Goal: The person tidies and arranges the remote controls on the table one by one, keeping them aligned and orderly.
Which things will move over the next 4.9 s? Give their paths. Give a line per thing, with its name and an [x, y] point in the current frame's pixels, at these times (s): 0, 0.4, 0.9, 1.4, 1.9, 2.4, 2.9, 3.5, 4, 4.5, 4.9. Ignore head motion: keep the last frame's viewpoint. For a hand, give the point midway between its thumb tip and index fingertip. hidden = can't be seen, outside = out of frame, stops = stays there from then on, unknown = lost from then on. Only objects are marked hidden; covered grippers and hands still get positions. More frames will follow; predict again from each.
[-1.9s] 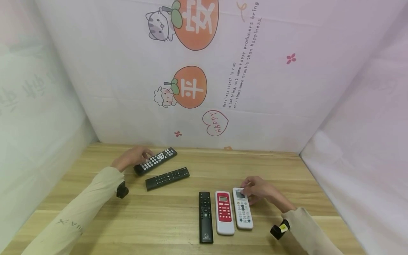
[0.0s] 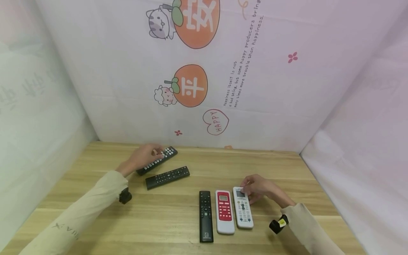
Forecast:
black remote control with dark buttons: [168, 178] [168, 178] [168, 178] [168, 177] [167, 179] [167, 182] [167, 184] [168, 183] [171, 181] [174, 182] [177, 189]
left hand: [168, 154] [172, 161] [174, 166] [177, 172] [176, 174] [175, 175] [176, 173] [174, 175] [175, 170] [177, 167] [180, 172]

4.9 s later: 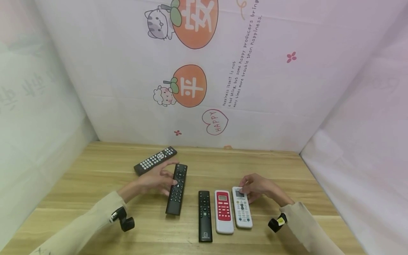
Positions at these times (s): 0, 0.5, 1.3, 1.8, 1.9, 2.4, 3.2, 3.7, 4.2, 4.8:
black remote control with dark buttons: [177, 189] [181, 204] [184, 212] [186, 216] stops
left hand: [179, 172] [186, 185] [187, 194] [188, 199] [188, 199] [190, 199] [196, 197] [190, 191] [183, 178] [170, 165]

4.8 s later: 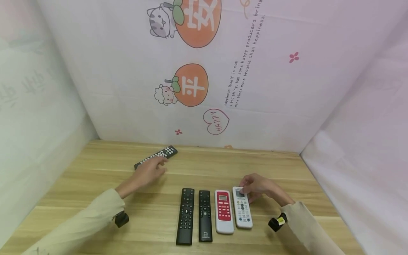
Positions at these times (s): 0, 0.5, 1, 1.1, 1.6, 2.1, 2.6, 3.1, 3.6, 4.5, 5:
dark remote control with white buttons: [156, 159] [156, 159] [156, 159] [156, 159] [156, 160] [157, 164] [156, 169] [157, 171] [157, 173] [160, 180] [161, 188]
left hand: [170, 164] [167, 160] [161, 154] [161, 154] [159, 156] [159, 165] [158, 168] [157, 170] [157, 170] [161, 174] [161, 181]

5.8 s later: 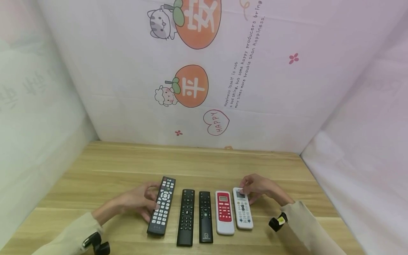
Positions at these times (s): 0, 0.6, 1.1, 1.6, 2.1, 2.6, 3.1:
dark remote control with white buttons: [162, 205] [164, 209] [164, 211] stops

